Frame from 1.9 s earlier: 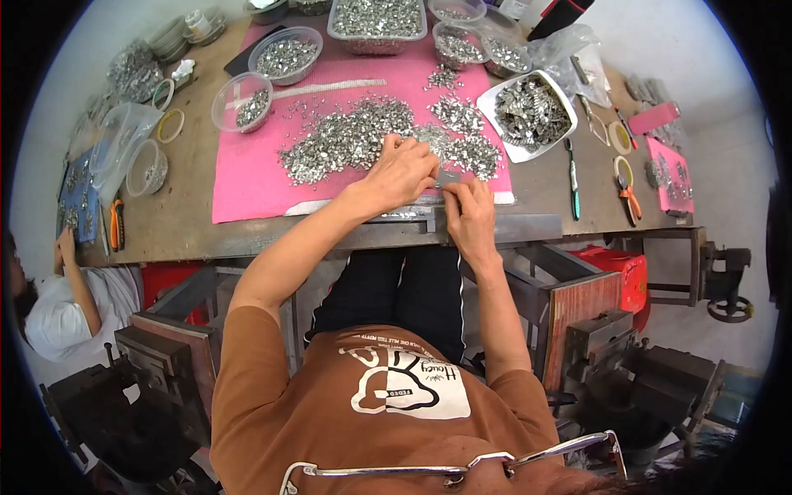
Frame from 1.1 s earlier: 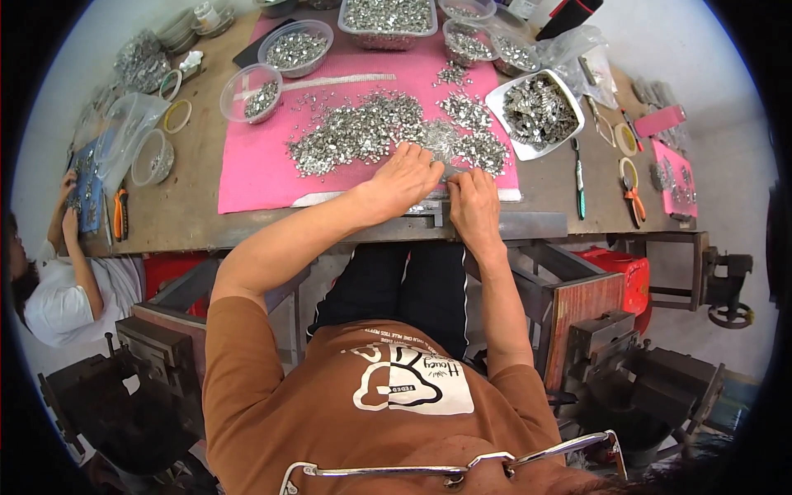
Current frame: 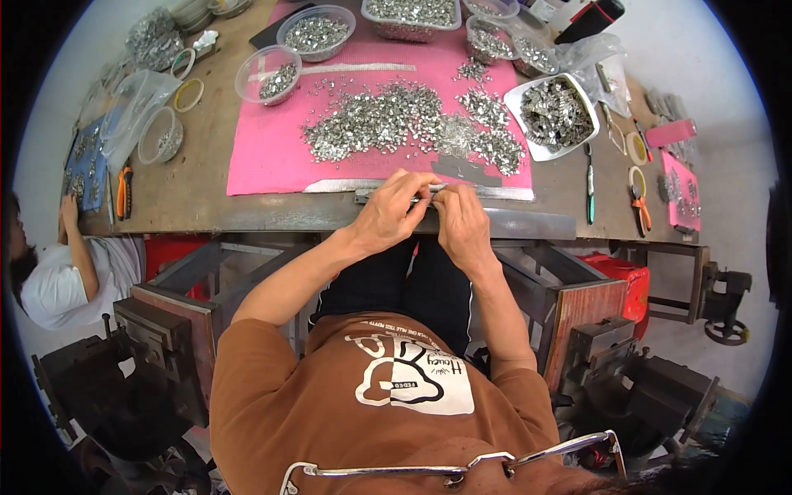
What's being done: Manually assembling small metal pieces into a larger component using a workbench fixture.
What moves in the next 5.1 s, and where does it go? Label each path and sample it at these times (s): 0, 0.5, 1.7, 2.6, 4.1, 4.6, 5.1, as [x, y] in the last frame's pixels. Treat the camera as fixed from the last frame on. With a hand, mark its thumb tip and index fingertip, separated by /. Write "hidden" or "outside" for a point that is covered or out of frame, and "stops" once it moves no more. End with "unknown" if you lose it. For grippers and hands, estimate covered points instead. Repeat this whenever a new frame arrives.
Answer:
left hand: [423, 201]/[435, 178] [426, 200]/[447, 181] [412, 207]/[417, 182] [412, 211]/[418, 188] [356, 106]/[362, 92] [338, 110]/[339, 98] [333, 110]/[348, 93]
right hand: [437, 201]/[439, 196] [463, 197]/[463, 190] [432, 195]/[435, 194] [464, 93]/[458, 86] [472, 182]/[478, 181] stops

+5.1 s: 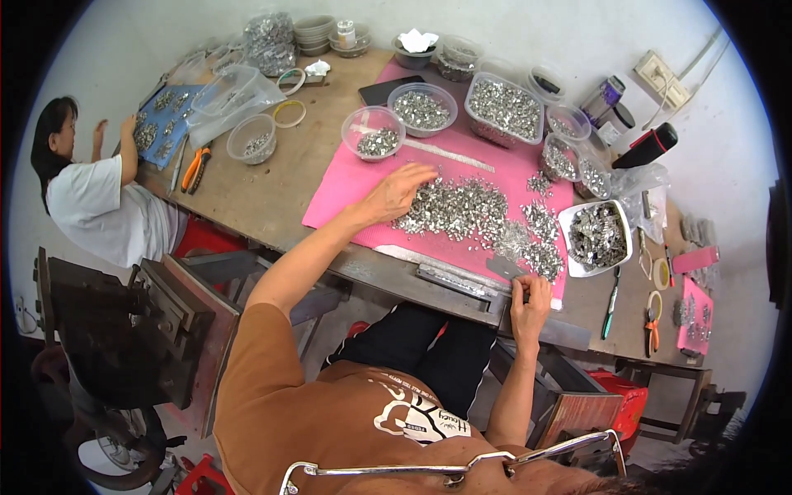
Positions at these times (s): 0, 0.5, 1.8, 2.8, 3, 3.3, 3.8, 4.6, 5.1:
left hand: [417, 185]/[434, 174] [403, 201]/[422, 191] [397, 185]/[402, 178] [427, 238]/[429, 233] [433, 248]/[433, 243] [424, 243]/[424, 239] [422, 248]/[423, 244] [431, 267]/[431, 263] [436, 274]/[436, 269]
right hand: [516, 282]/[520, 283] [516, 284]/[521, 284] [484, 298]/[489, 291] [452, 250]/[451, 244] [455, 252]/[459, 249] [459, 259]/[463, 257] [463, 264]/[465, 259] [447, 279]/[452, 275] [449, 280]/[452, 275]

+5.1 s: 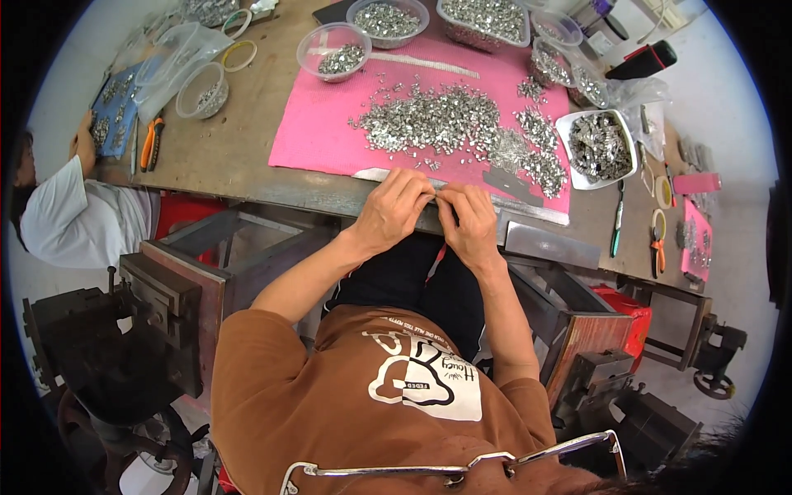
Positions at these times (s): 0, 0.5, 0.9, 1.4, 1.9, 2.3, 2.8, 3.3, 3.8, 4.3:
left hand: [426, 195]/[426, 190] [419, 193]/[419, 185] [420, 163]/[414, 157] [415, 157]/[418, 155] [418, 161]/[416, 158] [416, 158]/[417, 155] [425, 171]/[426, 167] [434, 195]/[435, 191] stops
right hand: [443, 200]/[445, 194] [442, 206]/[443, 193] [435, 152]/[435, 148] [450, 173]/[454, 172] [456, 196]/[459, 192] [449, 199]/[453, 196] [440, 163]/[439, 157] [458, 170]/[459, 166] [463, 174]/[464, 169] [456, 201]/[460, 197]

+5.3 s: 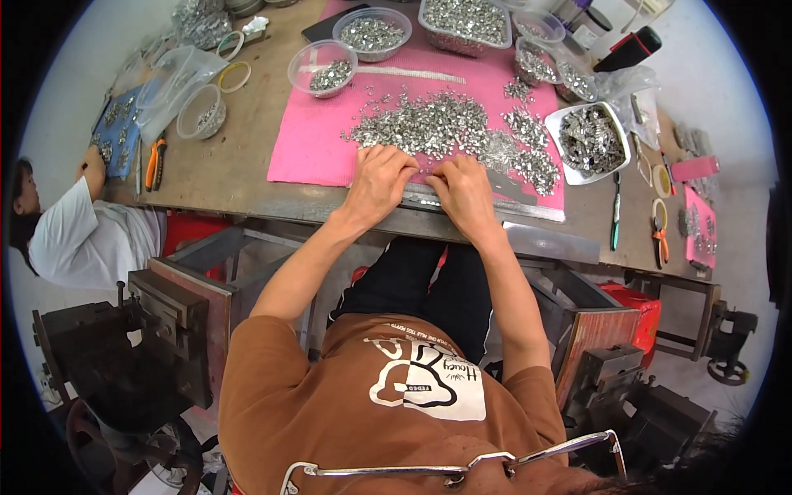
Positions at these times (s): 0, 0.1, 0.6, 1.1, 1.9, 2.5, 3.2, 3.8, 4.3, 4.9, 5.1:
left hand: [413, 172]/[412, 169] [415, 176]/[416, 171] [441, 204]/[440, 200] [444, 209]/[445, 200] [421, 170]/[418, 164] [418, 169]/[416, 164] [422, 171]/[423, 165] [422, 177]/[421, 173] [452, 205]/[451, 200] [449, 213]/[452, 202] [447, 215]/[451, 199]
right hand: [434, 174]/[439, 171] [433, 171]/[439, 170] [465, 194]/[466, 191] [464, 203]/[465, 202] [454, 204]/[457, 202] [454, 206]/[457, 201] [456, 205]/[457, 202] [437, 171]/[437, 166] [468, 207]/[473, 205] [466, 207]/[470, 205] [464, 213]/[467, 206]

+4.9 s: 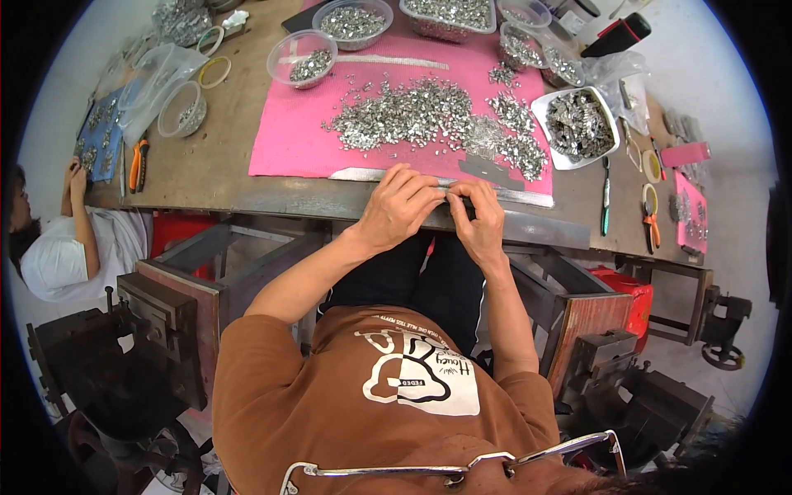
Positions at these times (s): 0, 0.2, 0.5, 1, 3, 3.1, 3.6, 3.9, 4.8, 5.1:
dark steel assembly jig: [424, 196] [424, 196] [432, 197] [521, 223] [600, 366] [600, 365] [600, 365] [600, 365] [589, 356] [589, 371]
narrow steel slide bar: hidden hidden [428, 190] [535, 226] hidden hidden hidden hidden hidden hidden
silver metal link band: hidden hidden [434, 195] [526, 227] hidden hidden hidden hidden hidden hidden
large black press handwheel: hidden hidden hidden [629, 481] outside [611, 494] [611, 494] [611, 494] [614, 494] [624, 494]
left hand: [434, 201]/[437, 190] [433, 204]/[436, 186] [406, 202]/[399, 172] [497, 213]/[507, 198] [575, 385]/[612, 360] [576, 385]/[612, 360] unknown
right hand: [451, 195]/[455, 193] [450, 201]/[453, 194] [473, 219]/[481, 188] [537, 272]/[562, 251] outside outside outside outside unknown

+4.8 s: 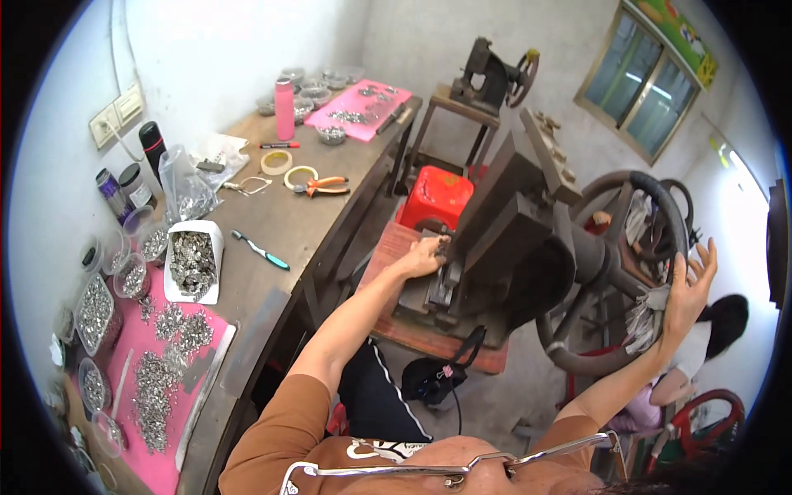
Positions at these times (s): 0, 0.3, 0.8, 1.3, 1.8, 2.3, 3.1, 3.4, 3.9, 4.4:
dark steel assembly jig: [441, 280] [449, 290] [312, 332] [222, 398] [213, 397] [214, 404] stops
narrow steel slide bar: hidden hidden [304, 335] [212, 403] [199, 408] [180, 462] stops
silver metal link band: hidden hidden [313, 331] [222, 397] [215, 399] [208, 401] [178, 280] hidden hidden hidden
large black press handwheel: [614, 271] [614, 270] [625, 256] hidden hidden hidden hidden hidden hidden hidden
left hand: [439, 258]/[446, 233] [439, 293]/[440, 271] [304, 349]/[293, 337] [220, 413]/[209, 406] [216, 402]/[203, 393] [206, 456]/[206, 447] [205, 412]/[189, 406] [184, 391]/[182, 390] [187, 402]/[184, 402] [200, 424]/[195, 422]
right hand: [682, 255]/[705, 239] [662, 265]/[675, 251] [336, 333]/[325, 304] [240, 386]/[215, 372] [228, 390]/[207, 364] [226, 393]/[210, 371] [194, 293]/[186, 288] [210, 321]/[202, 319] [214, 335]/[212, 332] [217, 374]/[215, 370]

